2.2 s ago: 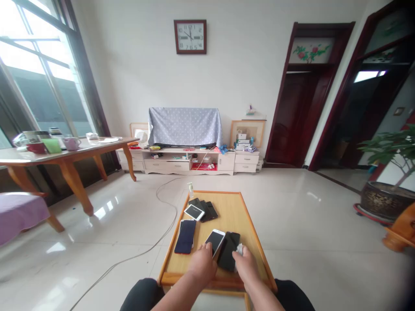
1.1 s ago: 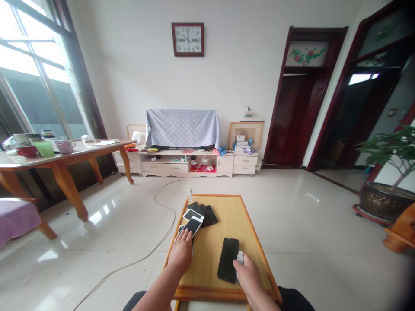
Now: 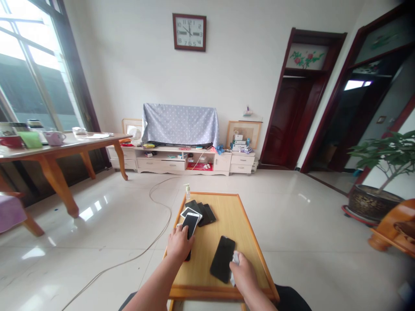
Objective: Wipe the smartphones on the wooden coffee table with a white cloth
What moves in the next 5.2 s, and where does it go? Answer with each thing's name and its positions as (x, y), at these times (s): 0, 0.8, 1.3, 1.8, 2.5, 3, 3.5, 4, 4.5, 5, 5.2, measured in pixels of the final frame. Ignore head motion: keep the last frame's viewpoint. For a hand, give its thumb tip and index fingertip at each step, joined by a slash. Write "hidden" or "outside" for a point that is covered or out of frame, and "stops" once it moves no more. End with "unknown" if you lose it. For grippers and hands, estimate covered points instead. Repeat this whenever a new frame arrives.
black smartphone: (222, 258) (222, 258) (226, 260) (225, 261) (226, 269) (225, 270) (221, 263) (219, 264) (219, 263) (222, 260) (219, 262)
small white cloth: (235, 260) (236, 259) (239, 272) (243, 280) (241, 284) (240, 289) (243, 276) (232, 266) (231, 264) (218, 273) (230, 262)
left hand: (193, 236)/(189, 228) (196, 234)/(189, 224) (232, 294)/(220, 264) (228, 294)/(220, 266) (226, 304)/(217, 275) (225, 306)/(214, 275) (216, 293)/(213, 264) (214, 288)/(209, 261) (213, 285)/(210, 266) (210, 281)/(209, 260) (212, 282)/(209, 260)
right hand: (233, 264)/(233, 254) (234, 263)/(234, 253) (241, 268)/(239, 263) (244, 274)/(240, 273) (237, 281)/(236, 278) (234, 281)/(233, 279) (250, 272)/(248, 267) (236, 263)/(234, 258) (238, 268)/(232, 265) (217, 282)/(213, 270) (229, 269)/(225, 262)

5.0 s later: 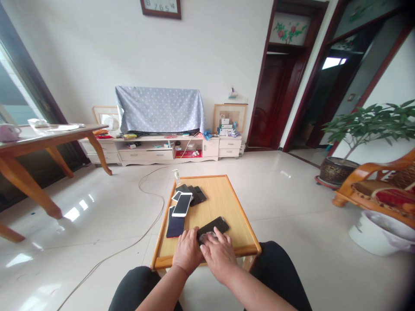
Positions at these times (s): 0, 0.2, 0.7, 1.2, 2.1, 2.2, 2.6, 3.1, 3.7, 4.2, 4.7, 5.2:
small white cloth: (207, 237) (217, 227) (220, 227) (227, 224) (215, 243) (220, 236) (208, 240) (209, 230) (222, 221) (217, 223) (218, 224) (216, 229)
right hand: (206, 243)/(203, 236) (217, 232)/(214, 228) (221, 232)/(217, 227) (230, 228)/(225, 224) (214, 250)/(209, 243) (219, 241)/(215, 237) (209, 245)/(203, 240) (209, 237)/(205, 231) (218, 228)/(216, 221) (213, 230)/(211, 224) (214, 233)/(211, 224) (212, 237)/(210, 229)

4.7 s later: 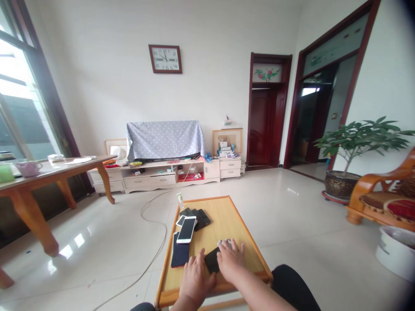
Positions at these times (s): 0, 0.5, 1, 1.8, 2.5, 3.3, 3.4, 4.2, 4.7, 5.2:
black smartphone: (215, 258) (219, 257) (221, 255) (221, 255) (223, 252) (222, 256) (222, 255) (225, 252) (233, 246) (229, 248)
small white cloth: (224, 244) (222, 249) (221, 255) (234, 248) (213, 254) (232, 250) (234, 252) (229, 255) (226, 250) (238, 235)
left hand: (210, 275)/(204, 250) (210, 275)/(205, 252) (210, 273)/(208, 252) (213, 273)/(211, 256) (212, 272)/(204, 248) (213, 273)/(211, 257) (214, 273)/(212, 258) (220, 268)/(216, 261) (221, 257)/(221, 260) (224, 253)/(224, 257)
right hand: (220, 253)/(217, 245) (219, 258)/(216, 250) (220, 262)/(216, 256) (233, 254)/(230, 252) (210, 259)/(206, 259) (234, 259)/(229, 256) (238, 255)/(234, 257) (234, 255)/(232, 258) (228, 252)/(225, 254) (239, 234)/(237, 237)

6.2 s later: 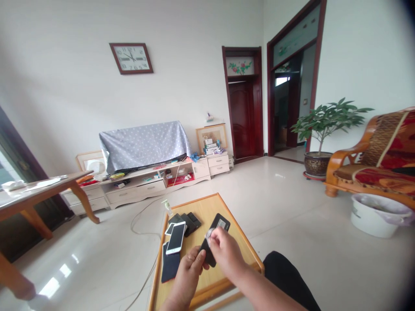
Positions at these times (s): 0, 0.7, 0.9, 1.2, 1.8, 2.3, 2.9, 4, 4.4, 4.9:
black smartphone: (213, 239) (210, 234) (211, 232) (214, 240) (214, 239) (210, 231) (210, 237) (214, 258) (212, 262) (209, 263)
small white cloth: (210, 234) (222, 217) (209, 228) (221, 212) (227, 213) (222, 220) (224, 226) (227, 248) (226, 254) (202, 272)
left hand: (206, 251)/(209, 263) (201, 247)/(205, 252) (202, 245)/(205, 252) (207, 250)/(209, 258) (203, 249)/(205, 257) (201, 243)/(200, 247) (201, 249)/(199, 254) (205, 278)/(207, 264) (202, 281)/(201, 258) (200, 281)/(193, 255)
right hand: (214, 237)/(215, 239) (224, 219)/(225, 222) (216, 232)/(215, 235) (223, 215)/(224, 216) (229, 212)/(230, 215) (220, 228)/(222, 232) (225, 228)/(227, 233) (230, 243)/(230, 241) (229, 253)/(228, 253) (203, 282)/(199, 273)

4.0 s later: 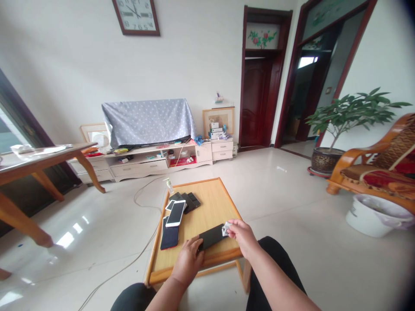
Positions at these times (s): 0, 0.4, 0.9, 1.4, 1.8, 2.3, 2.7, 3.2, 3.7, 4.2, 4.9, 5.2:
black smartphone: (211, 236) (209, 239) (206, 240) (206, 242) (208, 240) (207, 242) (208, 240) (207, 240) (207, 240) (202, 247) stops
small white cloth: (226, 229) (224, 233) (199, 247) (198, 249) (196, 243) (213, 237) (211, 235) (210, 233) (198, 239) (206, 235) (216, 234) (206, 245)
left hand: (201, 252)/(204, 240) (199, 254)/(198, 235) (196, 254)/(191, 230) (197, 255)/(189, 231) (197, 255)/(191, 232) (197, 257)/(193, 233) (199, 256)/(194, 234) (198, 257)/(194, 235) (196, 258)/(192, 237) (194, 265)/(190, 239) (193, 268)/(190, 244) (194, 265)/(192, 245)
right hand: (229, 225)/(229, 223) (227, 233)/(226, 233) (200, 255)/(196, 247) (200, 255)/(196, 251) (200, 244)/(198, 239) (219, 232)/(217, 232) (209, 245)/(207, 235) (206, 240)/(204, 233) (197, 245)/(195, 237) (200, 246)/(200, 236) (208, 247)/(211, 234) (201, 259)/(201, 246)

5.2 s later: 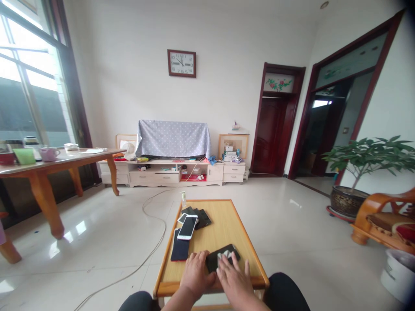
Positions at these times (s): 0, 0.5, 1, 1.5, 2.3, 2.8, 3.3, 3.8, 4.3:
black smartphone: (221, 258) (223, 254) (223, 254) (222, 254) (221, 253) (225, 250) stops
small white cloth: (224, 257) (225, 257) (226, 258) (222, 256) (227, 247) (216, 247) (224, 252) (221, 257) (216, 252)
left hand: (211, 275)/(210, 255) (216, 270)/(213, 253) (217, 270)/(213, 253) (215, 269)/(211, 250) (213, 269)/(209, 245) (214, 266)/(210, 245) (215, 268)/(211, 246) (215, 268)/(211, 247) (214, 268)/(209, 243)
right hand: (219, 268)/(218, 258) (224, 267)/(220, 257) (226, 265)/(221, 260) (219, 262)/(215, 261) (221, 255)/(218, 248) (216, 253)/(213, 245) (223, 261)/(220, 253) (222, 264)/(216, 262) (218, 255)/(211, 252)

